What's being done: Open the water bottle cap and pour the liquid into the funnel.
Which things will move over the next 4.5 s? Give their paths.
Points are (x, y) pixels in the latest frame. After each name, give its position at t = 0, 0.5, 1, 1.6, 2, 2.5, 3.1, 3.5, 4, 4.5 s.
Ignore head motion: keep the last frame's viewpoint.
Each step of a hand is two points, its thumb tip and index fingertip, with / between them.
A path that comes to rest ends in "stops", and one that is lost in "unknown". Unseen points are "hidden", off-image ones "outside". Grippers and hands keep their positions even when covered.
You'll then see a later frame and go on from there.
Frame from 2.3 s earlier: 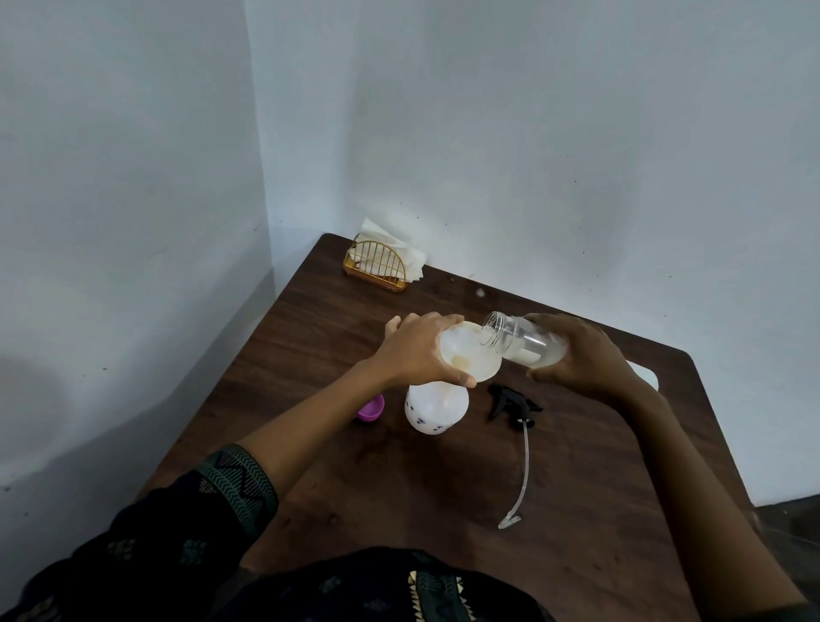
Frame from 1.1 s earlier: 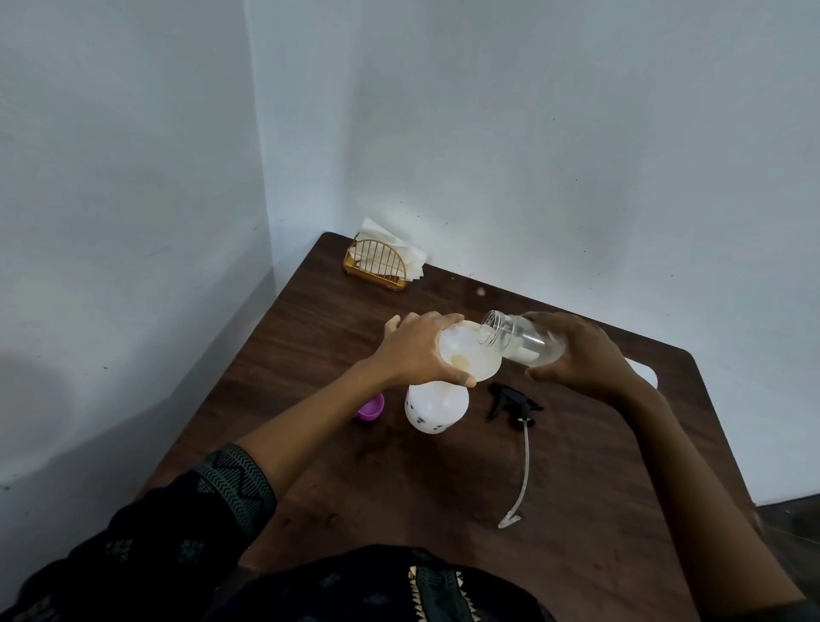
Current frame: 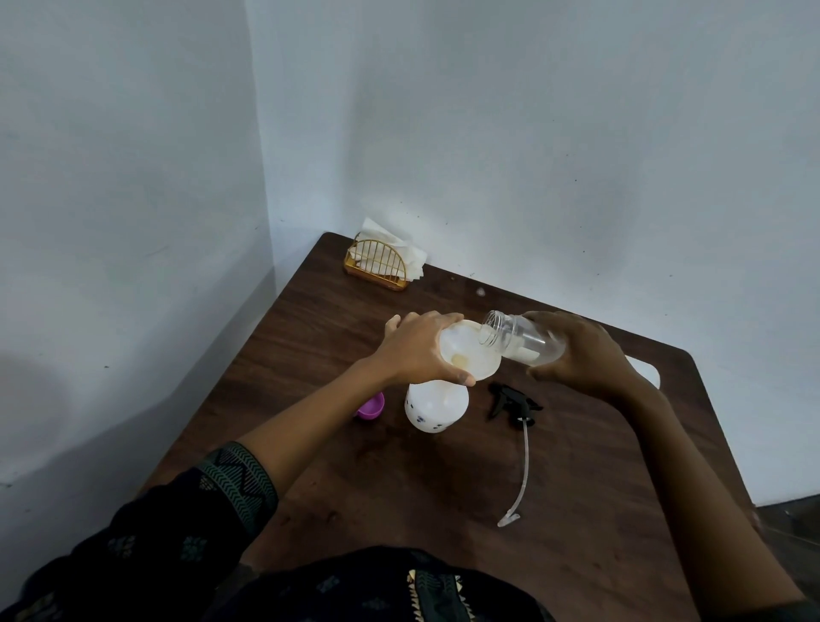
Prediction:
clear water bottle: (564, 348) (563, 346) (543, 351) (616, 312) (600, 319) (567, 341) (570, 346) stops
right hand: (529, 369)/(521, 315) (528, 369)/(520, 315) (512, 366)/(514, 318) (616, 299)/(624, 274) (578, 318)/(593, 284) (534, 365)/(529, 309) (535, 365)/(526, 314) stops

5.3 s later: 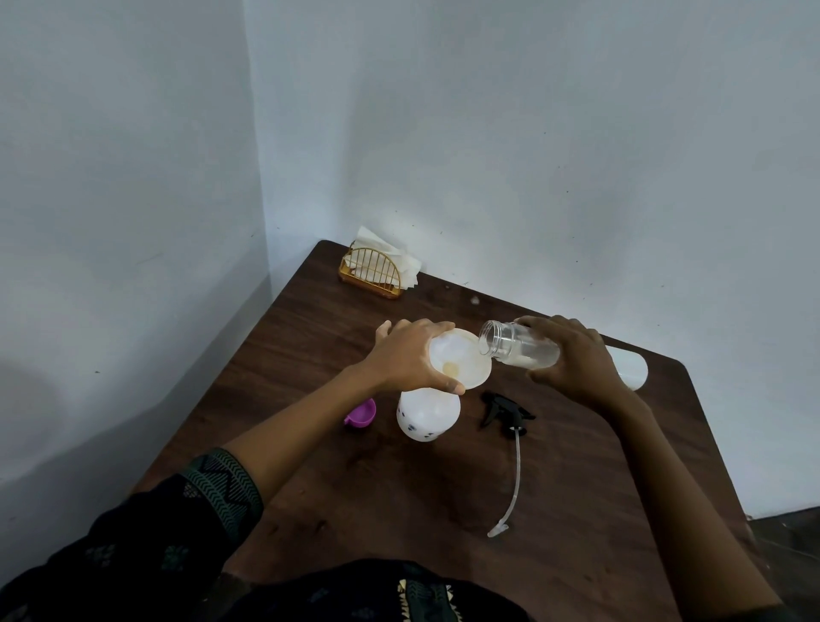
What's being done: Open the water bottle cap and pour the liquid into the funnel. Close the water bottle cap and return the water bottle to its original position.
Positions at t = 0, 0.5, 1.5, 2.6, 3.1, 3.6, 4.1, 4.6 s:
clear water bottle: (561, 354) (561, 353) (564, 353) (558, 334) (566, 338) (544, 364) (550, 374) (553, 366)
purple bottle cap: (361, 413) (361, 413) (361, 413) (361, 413) (361, 413) (361, 413) (362, 321) (587, 268)
left hand: (464, 385)/(451, 321) (465, 384)/(451, 320) (465, 385)/(451, 321) (465, 386)/(451, 321) (467, 389)/(450, 314) (371, 439)/(367, 375) (384, 326)/(362, 302) (598, 288)/(563, 267)
right hand: (528, 371)/(516, 320) (529, 371)/(516, 320) (530, 369)/(517, 320) (543, 334)/(552, 309) (558, 332)/(562, 314) (531, 368)/(543, 336) (535, 378)/(550, 346) (526, 361)/(547, 324)

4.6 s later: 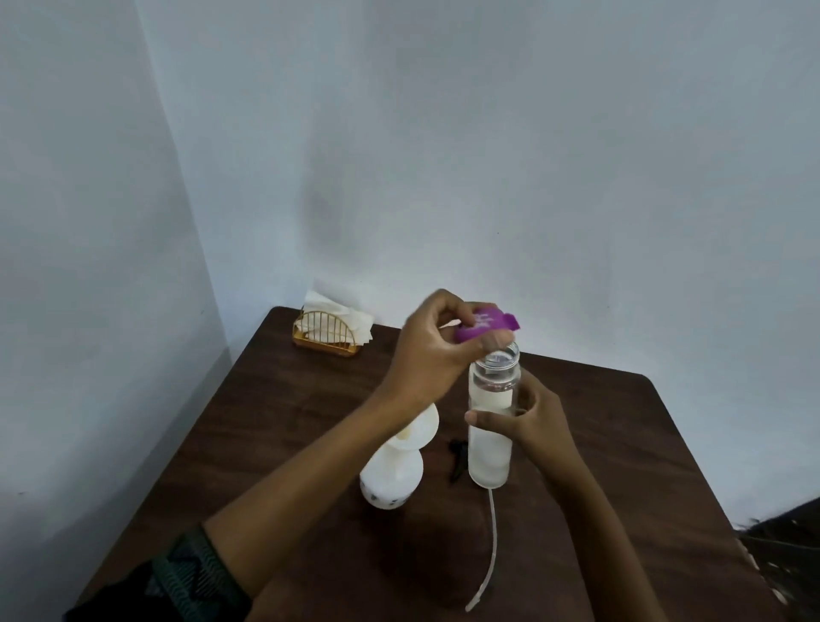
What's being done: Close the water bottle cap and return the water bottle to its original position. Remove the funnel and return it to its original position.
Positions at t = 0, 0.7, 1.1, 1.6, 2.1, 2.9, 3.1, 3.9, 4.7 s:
clear water bottle: (492, 417) (501, 408) (507, 403) (499, 398) (503, 389) (477, 359) (464, 344) (400, 307) (399, 308)
purple bottle cap: (486, 326) (505, 324) (509, 319) (492, 312) (508, 309) (499, 300) (479, 292) (406, 270) (405, 272)
left hand: (509, 339)/(474, 322) (483, 319)/(505, 302) (502, 319)/(483, 283) (532, 314)/(511, 275) (523, 329)/(503, 293) (492, 320)/(479, 278) (419, 340)/(421, 320) (389, 373)/(397, 365) (358, 407)/(364, 400)
right hand: (465, 416)/(480, 374) (470, 386)/(490, 354) (480, 382)/(495, 347) (464, 380)/(482, 349) (475, 367)/(493, 341) (465, 352)/(479, 318) (451, 336)/(467, 317) (388, 306)/(407, 288) (445, 400)/(440, 400)

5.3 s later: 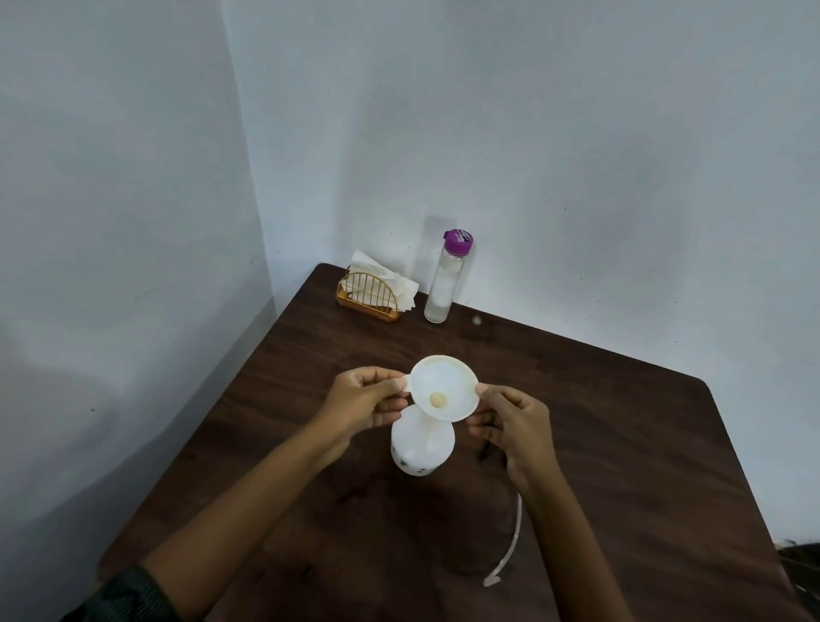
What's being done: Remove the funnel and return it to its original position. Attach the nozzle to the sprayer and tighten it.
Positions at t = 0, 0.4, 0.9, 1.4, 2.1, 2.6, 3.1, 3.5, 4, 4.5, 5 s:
white funnel: (443, 387) (444, 388) (443, 390) (451, 378) (483, 324) (482, 318) (476, 323) (466, 320) stops
black spray nozzle with tube: (488, 448) (488, 448) (488, 448) (488, 448) (488, 448) (488, 448) (488, 448) (488, 448) (488, 448) (488, 448) (507, 440)
left hand: (403, 381)/(406, 377) (406, 377)/(408, 374) (406, 379)/(410, 374) (410, 369)/(414, 365) (449, 310)/(443, 308) (453, 330)/(451, 315) (457, 328)/(457, 322) (454, 339)/(452, 337) (418, 374)/(424, 368) (405, 446)/(419, 404) (432, 435)/(429, 388)
right hand: (478, 387)/(471, 387) (477, 386)/(471, 385) (476, 390)/(468, 389) (485, 377)/(476, 377) (513, 334)/(509, 331) (505, 327)/(501, 329) (500, 335)/(494, 338) (501, 345)/(501, 341) (500, 396)/(498, 393) (506, 463)/(505, 460) (503, 454)/(527, 426)

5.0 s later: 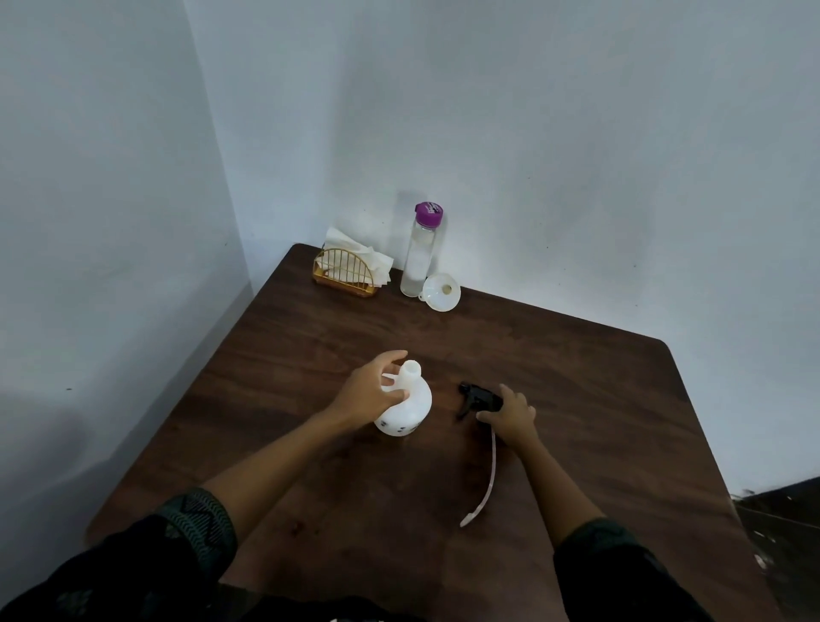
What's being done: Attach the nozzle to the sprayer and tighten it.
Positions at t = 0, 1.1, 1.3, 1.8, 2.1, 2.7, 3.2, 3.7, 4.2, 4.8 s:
black spray nozzle with tube: (482, 401) (548, 226) (542, 234) (545, 257) (543, 278) (502, 292) (458, 319) (419, 349) (412, 362) (415, 362)
left hand: (408, 393)/(404, 351) (405, 325)/(406, 324) (397, 327)/(399, 329) (409, 353)/(407, 352) (411, 363)/(407, 360) (414, 358)/(417, 345) (413, 372)/(414, 347) (411, 371)/(409, 355) (393, 381)/(403, 359) (407, 378)/(414, 354)
right hand: (478, 413)/(501, 387) (517, 236)/(557, 208) (513, 243)/(551, 216) (518, 265)/(556, 234) (517, 286)/(551, 247) (480, 304)/(501, 262) (442, 327)/(455, 292) (411, 360)/(422, 326) (403, 373)/(420, 341) (401, 374)/(440, 329)

